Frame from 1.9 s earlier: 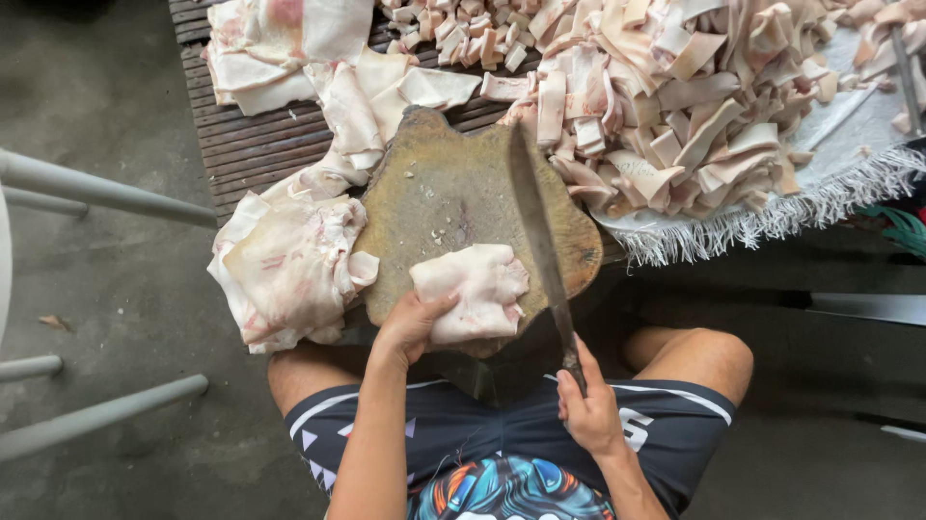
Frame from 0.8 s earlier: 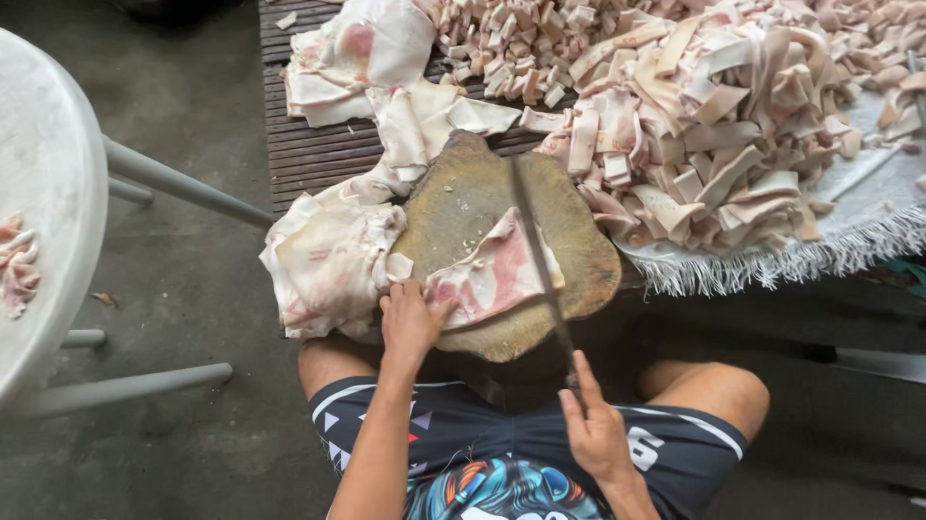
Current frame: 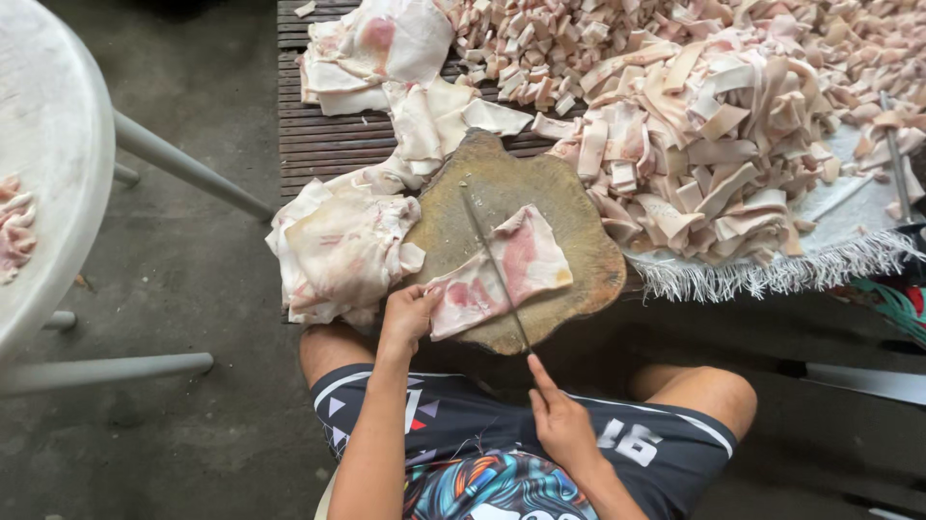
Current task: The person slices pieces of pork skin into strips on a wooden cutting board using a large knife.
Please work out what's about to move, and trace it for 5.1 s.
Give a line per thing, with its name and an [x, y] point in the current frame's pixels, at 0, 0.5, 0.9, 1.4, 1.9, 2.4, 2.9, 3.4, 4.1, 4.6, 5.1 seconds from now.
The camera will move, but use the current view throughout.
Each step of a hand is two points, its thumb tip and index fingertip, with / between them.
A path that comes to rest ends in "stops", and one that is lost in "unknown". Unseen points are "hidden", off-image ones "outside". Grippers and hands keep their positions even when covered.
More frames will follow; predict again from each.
large knife: [496, 272] [529, 247] [509, 278] [539, 209] [530, 246] [478, 258] [470, 261] [631, 223] [493, 300] [534, 240] [521, 208]
pink-streaked pork skin piece: [499, 274] [503, 278] [468, 288] [475, 287] [472, 302] [474, 283] [478, 283] hidden hidden hidden hidden
squarish pink pork skin half: hidden hidden [565, 211] [565, 211] [565, 211] [565, 211] [565, 211] [565, 211] [429, 201] [484, 287] [479, 293]
bunch of cut pork skin strips: hidden hidden hidden hidden hidden hidden [529, 254] [529, 254] [529, 254] [554, 241] [561, 246]
left hand: [441, 290]/[444, 296] [458, 282]/[460, 283] [448, 281]/[444, 277] [444, 281]/[441, 281] [448, 282]/[447, 289] [446, 288]/[447, 294] [425, 288]/[435, 290] [517, 208]/[498, 205] [416, 227]/[379, 181] [454, 304]/[432, 277] [438, 308]/[431, 294]
right hand: [536, 394]/[545, 356] [558, 351]/[563, 311] [555, 387]/[557, 348] [575, 411]/[601, 373] [560, 370]/[568, 324] [516, 372]/[517, 332] [515, 377]/[516, 337] [614, 392]/[642, 349] [558, 421]/[554, 382] [564, 372]/[571, 330] [565, 397]/[578, 344]

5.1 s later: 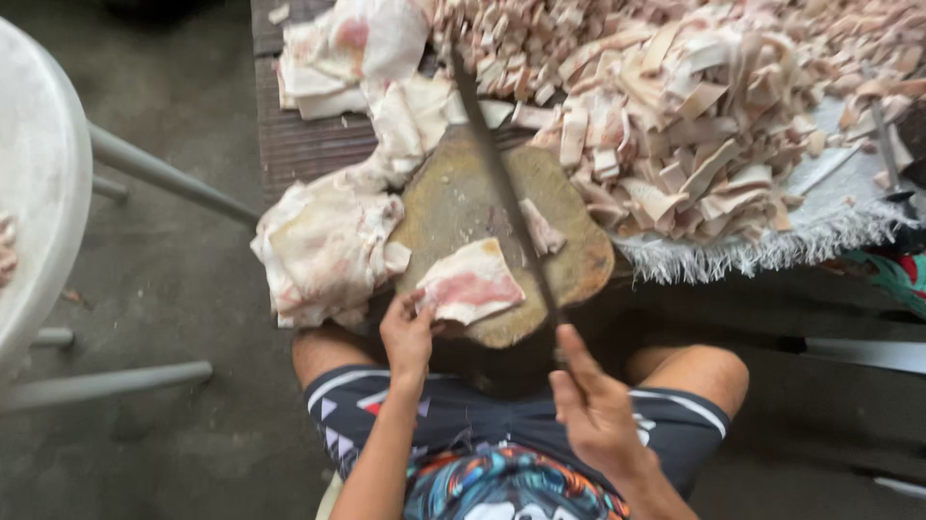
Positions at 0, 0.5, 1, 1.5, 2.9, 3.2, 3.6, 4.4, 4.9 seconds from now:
large knife: [506, 195] [498, 218] [477, 254] [503, 253] [477, 255] [524, 231] [495, 242] [465, 251] [462, 272]
left hand: [433, 301]/[425, 287] [438, 307]/[424, 277] [442, 304]/[429, 271] [469, 285]/[430, 259] [452, 286]/[448, 281] [448, 286]/[449, 280] [441, 268]/[450, 262] [434, 288]/[426, 280] [407, 304]/[403, 303]
right hand: [558, 382]/[568, 329] [541, 360]/[544, 319] [514, 368]/[515, 326] [536, 364]/[541, 324] [530, 369]/[527, 328] [553, 354]/[556, 312] [540, 373]/[545, 328] [524, 376]/[523, 334] [533, 375]/[523, 335]

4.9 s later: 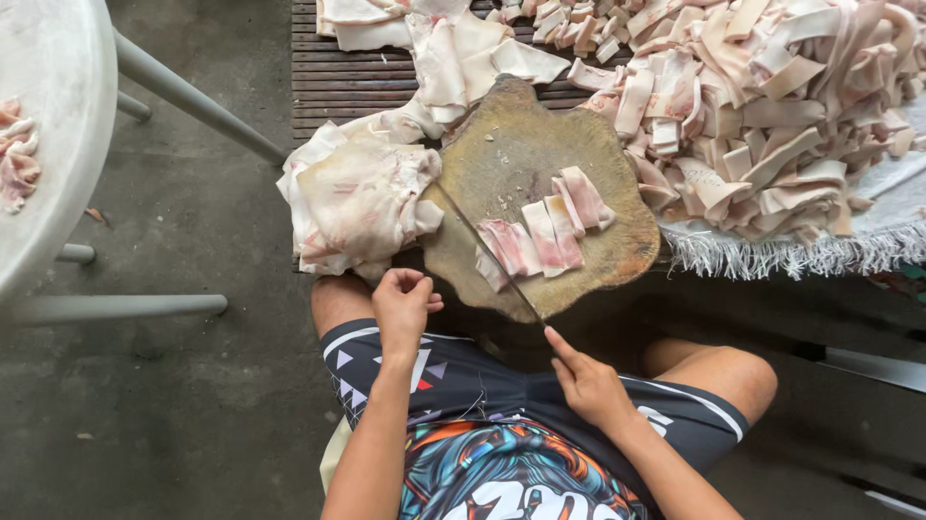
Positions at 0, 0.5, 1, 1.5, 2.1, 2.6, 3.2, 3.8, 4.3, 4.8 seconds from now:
large knife: [491, 254] [565, 231] [514, 258] [476, 267] [562, 236] [641, 229] [617, 216] [775, 184] [682, 227] [611, 259]
squarish pink pork skin half: [499, 253] [502, 254] [468, 265] [462, 262] hidden hidden hidden hidden hidden hidden
bunch of cut pork skin strips: [547, 225] [547, 225] [547, 225] [547, 225] [552, 212] [562, 209] [555, 193] [673, 64] hidden hidden
triangular pale pork skin piece: [440, 65] [440, 65] [440, 65] [440, 65] [440, 65] [440, 65] [440, 65] [440, 65] [459, 82] [461, 41]
left hand: [428, 281]/[424, 280] [513, 254]/[490, 246] [469, 255]/[449, 235] [458, 257]/[450, 242] [507, 239]/[461, 232] [592, 222]/[552, 196] [552, 233]/[555, 215] [662, 127]/[643, 103] [482, 137]/[451, 132] [461, 92]/[453, 94]
right hand: [554, 368]/[549, 326] [590, 385]/[604, 337] [554, 370]/[561, 328] [520, 385]/[519, 343] [588, 381]/[602, 338] [634, 356]/[656, 316] [613, 337]/[634, 301] [695, 294]/[720, 263] unknown

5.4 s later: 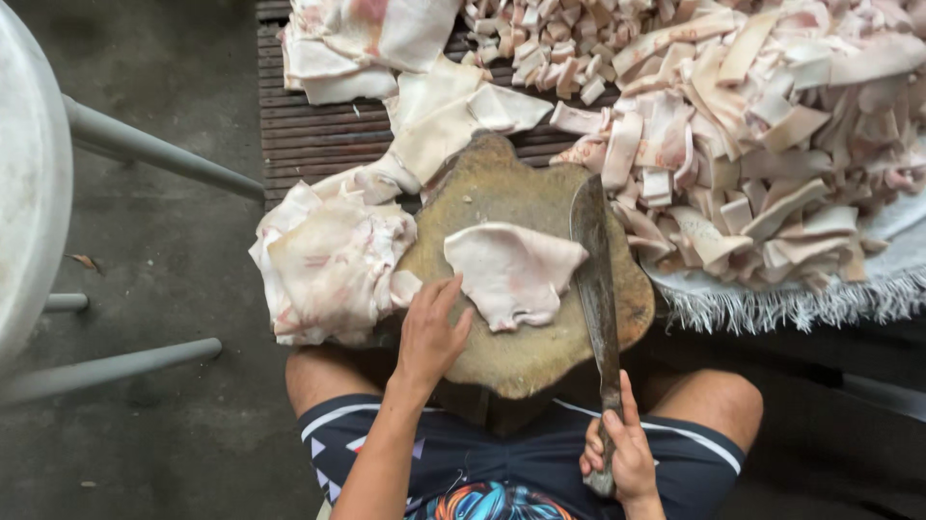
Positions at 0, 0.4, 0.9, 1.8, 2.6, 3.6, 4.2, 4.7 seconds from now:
large knife: [598, 296] [596, 320] [589, 321] [588, 301] [589, 300] [592, 305] [590, 302] [625, 307]
triangular pale pork skin piece: [512, 272] [512, 267] [546, 241] [508, 282] [488, 290] [349, 280] stops
rectangular white pork skin piece: [434, 123] [434, 123] [434, 123] [434, 123] [434, 123] [442, 132] [455, 116] [530, 340]
left hand: [472, 316]/[463, 273] [477, 347]/[512, 298] [523, 255]/[526, 252] [458, 317]/[452, 275] [442, 314]/[438, 277] [456, 175]/[427, 161] [472, 146]/[472, 154] [454, 376]/[473, 372]

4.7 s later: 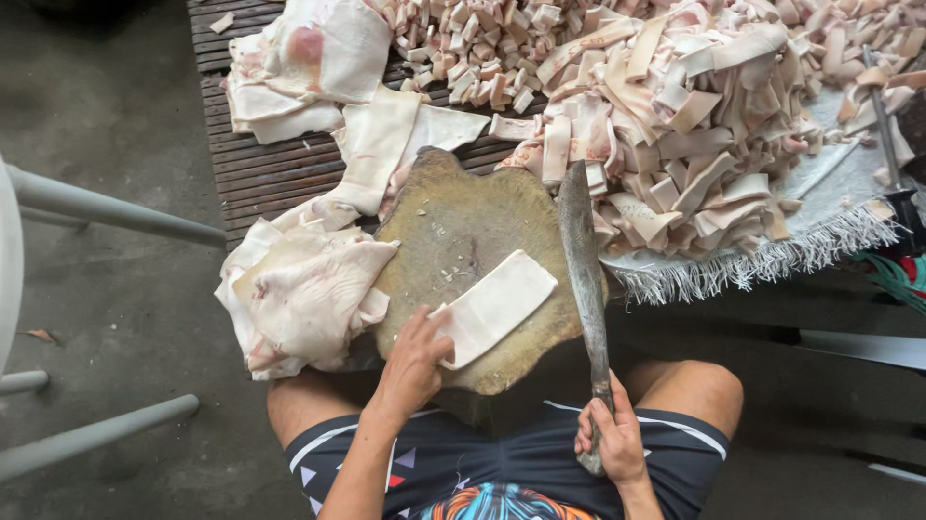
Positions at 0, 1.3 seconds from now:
large knife: [586, 282] [490, 284]
rectangular white pork skin piece: [493, 308] [471, 297]
left hand: [431, 359]/[448, 352] [406, 322]/[397, 306]
right hand: [592, 399]/[599, 363] [547, 406]/[546, 367]

